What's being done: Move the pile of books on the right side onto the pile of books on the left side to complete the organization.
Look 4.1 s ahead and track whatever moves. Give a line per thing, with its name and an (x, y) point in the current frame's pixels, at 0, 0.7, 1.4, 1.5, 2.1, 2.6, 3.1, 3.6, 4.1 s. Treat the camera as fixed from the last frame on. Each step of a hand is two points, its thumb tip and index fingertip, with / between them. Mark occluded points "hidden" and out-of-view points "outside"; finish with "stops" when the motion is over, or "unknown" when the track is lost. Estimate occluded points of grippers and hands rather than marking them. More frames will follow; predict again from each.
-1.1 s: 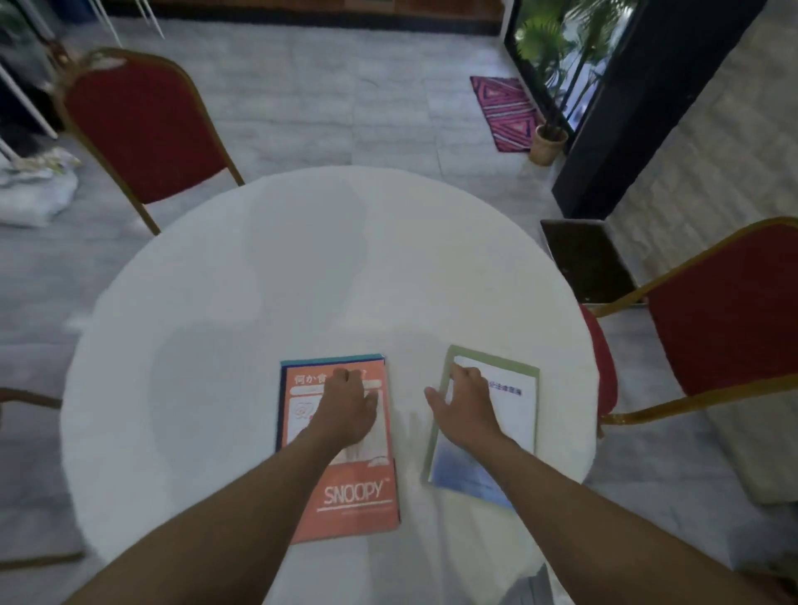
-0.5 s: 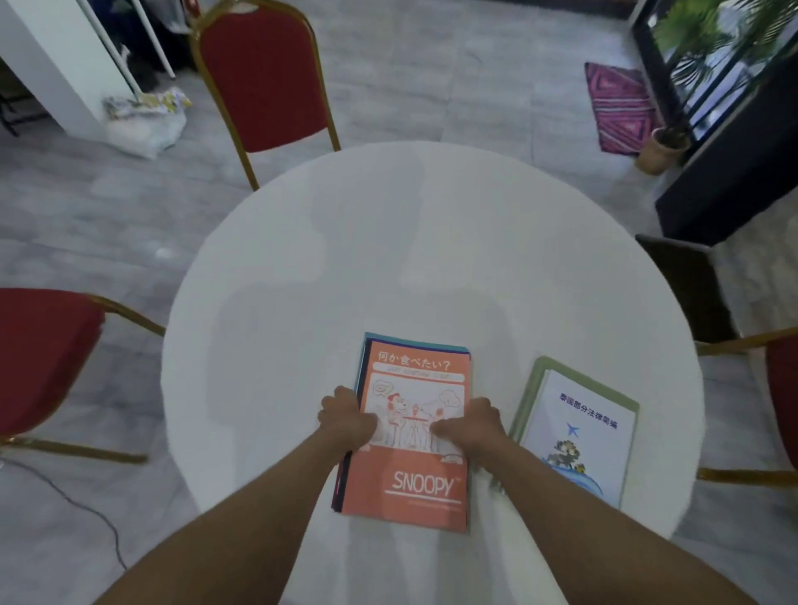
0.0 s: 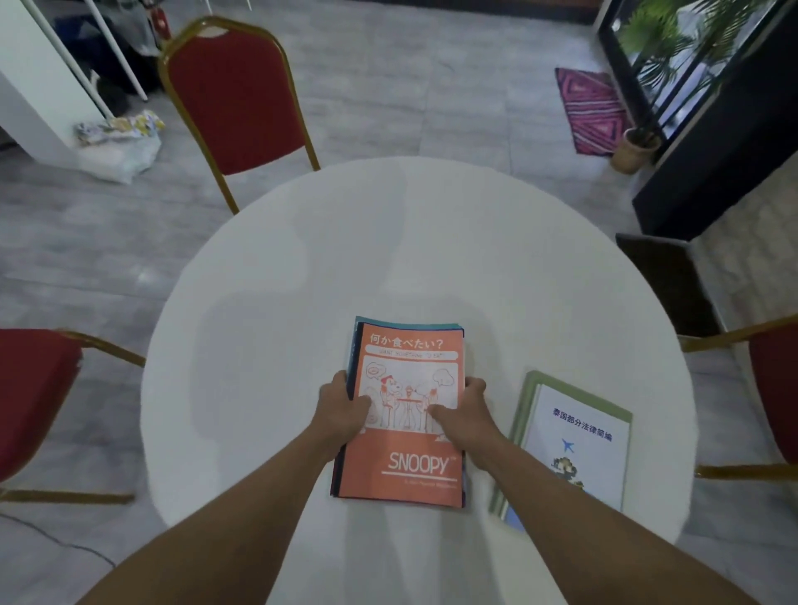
book pile with orange Snoopy cover: (404, 412) (416, 314) (404, 311) stops
book pile with blue-white cover and green book: (567, 457) (567, 457) (567, 457) (567, 457) (553, 459) (535, 431) (456, 337) (417, 310) (416, 310)
left hand: (369, 392)/(363, 381) (385, 299)/(377, 290) (428, 319)/(416, 294) (452, 331)/(439, 312) (532, 436)/(506, 429) (510, 407)/(500, 401) (426, 315)/(417, 317) (386, 285)/(377, 286) (387, 288)/(381, 276)
right hand: (431, 404)/(457, 384) (450, 310)/(459, 304) (474, 323)/(497, 315) (495, 334)/(517, 325) (585, 455)/(611, 464) (565, 426)/(587, 432) (480, 321)/(504, 328) (436, 290)/(461, 294) (438, 291)/(450, 290)

